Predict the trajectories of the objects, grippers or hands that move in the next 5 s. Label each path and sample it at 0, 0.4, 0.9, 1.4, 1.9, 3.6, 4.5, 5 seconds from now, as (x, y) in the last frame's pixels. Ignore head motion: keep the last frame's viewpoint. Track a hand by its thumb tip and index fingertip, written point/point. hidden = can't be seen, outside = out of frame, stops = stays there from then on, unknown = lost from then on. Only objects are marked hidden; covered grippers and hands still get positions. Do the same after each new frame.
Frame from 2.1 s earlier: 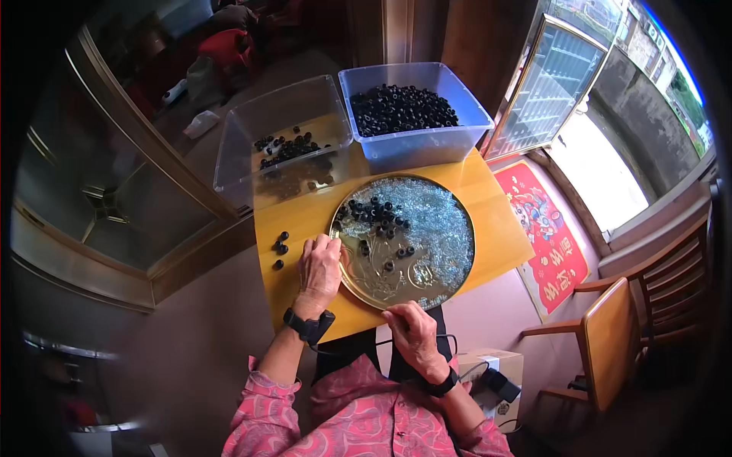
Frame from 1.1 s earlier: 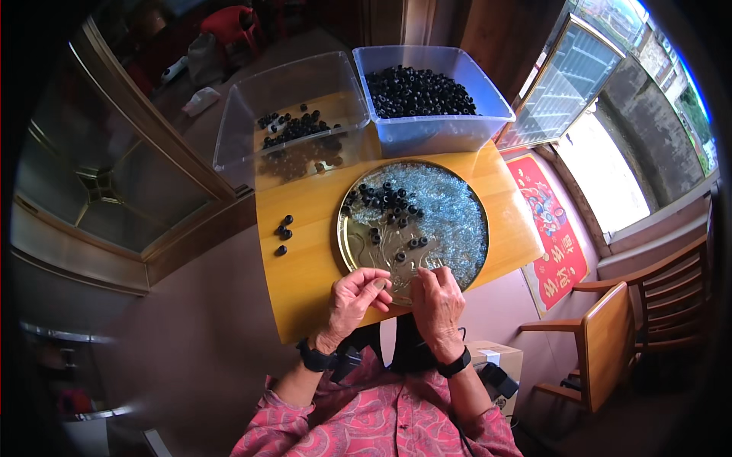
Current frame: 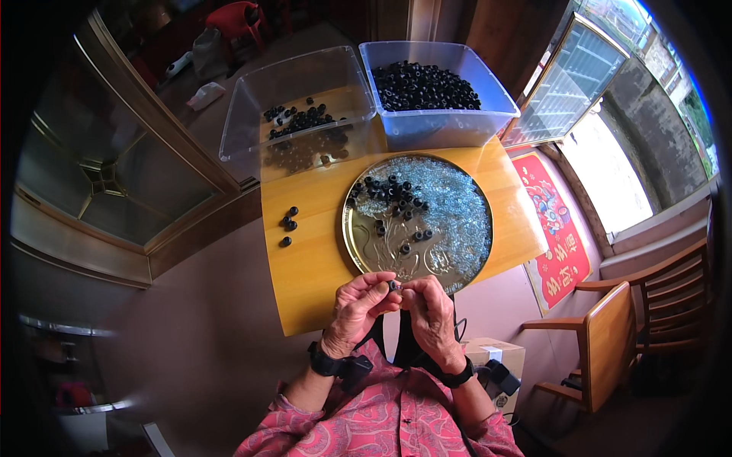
small black plastic cap: (393, 286) (391, 287) (388, 288) (391, 294) (391, 303) (382, 293) stops
left hand: (380, 285)/(390, 274) (379, 287)/(389, 274) (380, 292)/(387, 277) (383, 294)/(391, 284) (385, 304)/(392, 297) (373, 293)/(384, 283) stops
right hand: (408, 292)/(409, 288) (406, 295)/(409, 291) (406, 296)/(408, 292) (405, 299)/(405, 294) (397, 307)/(405, 302) (427, 226)/(421, 225) (403, 237)/(406, 227) (402, 283)/(397, 274)

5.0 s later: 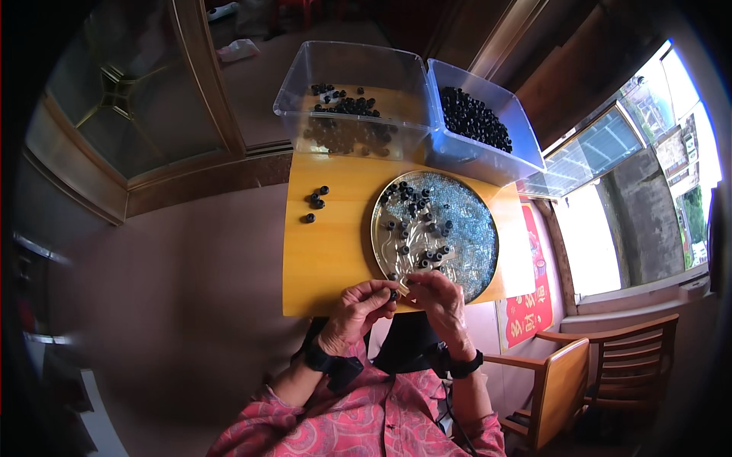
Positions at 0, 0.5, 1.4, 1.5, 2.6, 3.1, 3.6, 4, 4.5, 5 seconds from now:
small black plastic cap: (393, 295) (397, 302) (392, 299) (393, 299) (391, 300) (392, 301) (392, 303) (390, 303) (370, 312) hidden
right hand: (415, 288)/(410, 279) (405, 306)/(405, 296) (403, 308)/(405, 297) (403, 308)/(405, 297) (399, 311)/(405, 302) (399, 311)/(404, 303) (399, 312)/(402, 303) (395, 313)/(401, 304) (373, 318)/(378, 308) (360, 304)/(359, 296)

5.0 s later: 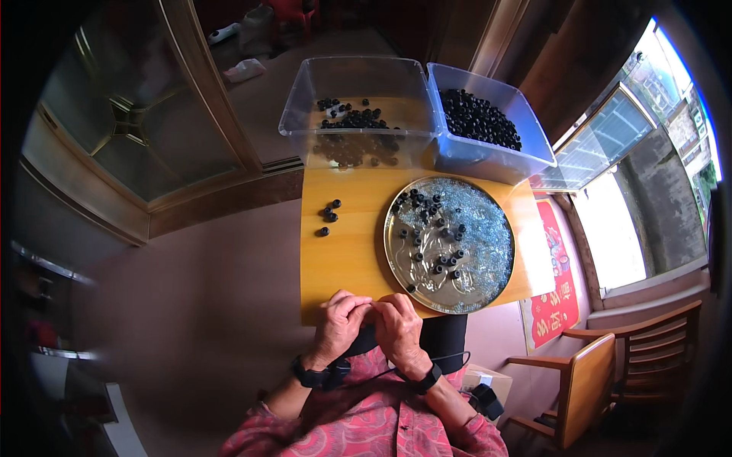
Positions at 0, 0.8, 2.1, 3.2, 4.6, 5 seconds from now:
small black plastic cap: hidden hidden hidden (360, 301) (366, 325) (363, 319)
left hand: (368, 306)/(369, 301) (380, 318)/(384, 301) (371, 301)/(373, 292) (354, 299)/(360, 293) (357, 320)/(369, 317) (354, 314)/(366, 310)
right hand: (378, 312)/(376, 305) (393, 309)/(391, 305) (404, 308)/(405, 300) (379, 315)/(376, 305) (384, 318)/(388, 310) (391, 313)/(385, 299)

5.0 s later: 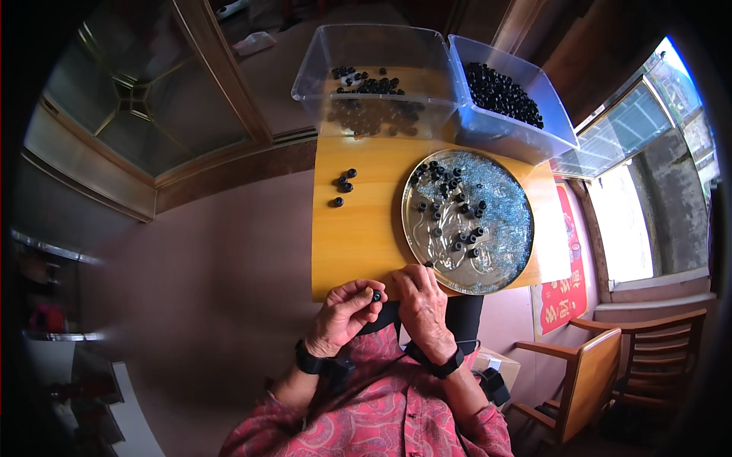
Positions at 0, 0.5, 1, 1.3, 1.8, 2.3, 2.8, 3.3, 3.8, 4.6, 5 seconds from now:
small black plastic cap: (376, 296) (399, 286) (410, 287) (411, 285) (413, 288) (413, 289) (414, 290) (414, 290) (414, 293) hidden hidden
small dark pressing tool: (402, 282) (409, 286) (420, 289) (421, 289) (421, 291) (420, 292) (421, 294) (421, 294) (421, 296) hidden hidden
left hand: (367, 291)/(380, 286) (389, 281)/(399, 275) (400, 281)/(411, 275) (402, 280)/(412, 275) (405, 283)/(414, 276) (407, 287)/(414, 279) (404, 283)/(414, 277) (404, 283)/(415, 277) (405, 285)/(414, 280) (420, 280)/(425, 274) (433, 248)/(436, 244)
right hand: (405, 290)/(399, 274) (413, 292)/(415, 282) (423, 295)/(426, 284) (425, 297)/(430, 289) (424, 298)/(428, 289) (420, 300)/(425, 293) (421, 299)/(423, 292) (421, 301)/(425, 296) (420, 303)/(425, 298) (425, 290)/(430, 283) (438, 257)/(441, 255)

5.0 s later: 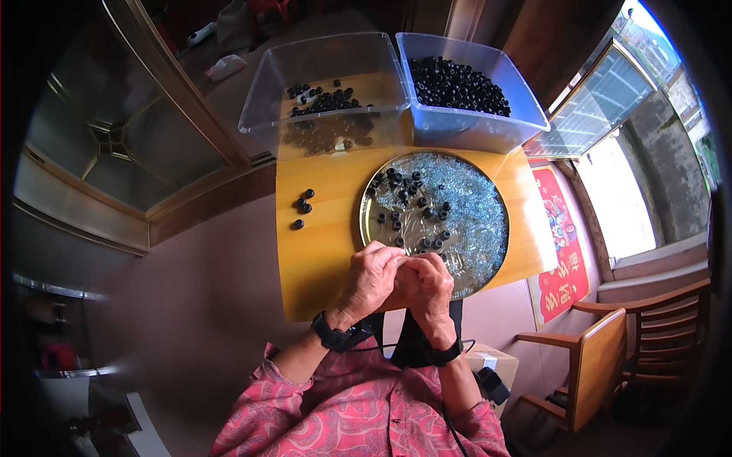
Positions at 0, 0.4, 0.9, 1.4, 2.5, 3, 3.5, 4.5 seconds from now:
small black plastic cap: hidden hidden hidden hidden (381, 252) (379, 265) (383, 273) (384, 300)
left hand: (398, 258)/(402, 253) (399, 260)/(405, 252) (406, 273)/(408, 262) (414, 276)/(413, 267) (375, 250)/(382, 243) (371, 261)/(380, 254) (375, 270)/(384, 263) (377, 297)/(384, 290)
right hand: (406, 266)/(408, 263) (410, 262)/(410, 259) (416, 262)/(417, 242) (388, 262)/(375, 257) (406, 265)/(405, 254) (418, 270)/(420, 263) (417, 265)/(415, 253) (392, 306)/(399, 300)

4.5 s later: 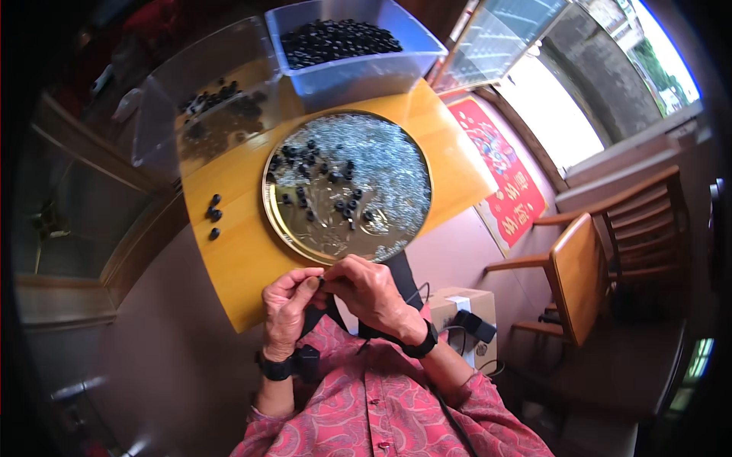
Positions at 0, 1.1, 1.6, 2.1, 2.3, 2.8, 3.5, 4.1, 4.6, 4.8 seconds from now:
small black plastic cap: (321, 281) (337, 304) (331, 290) (331, 285) (332, 286) (337, 277) (341, 277) (336, 278) hidden hidden
left hand: (314, 280)/(319, 270) (327, 297)/(336, 294) (320, 286)/(331, 281) (318, 283)/(330, 275) (319, 283)/(332, 275) (324, 275)/(335, 266) (326, 272)/(338, 264) (325, 276)/(332, 266) (325, 251)/(329, 244) (322, 238)/(327, 230)
right hand: (330, 284)/(335, 277) (340, 302)/(350, 300) (379, 256)/(380, 253) (366, 243)/(359, 225) (366, 234)/(360, 220) (353, 268)/(347, 258) (350, 279)/(345, 268) (347, 283)/(341, 269) (339, 261)/(335, 249) (337, 251)/(333, 239)

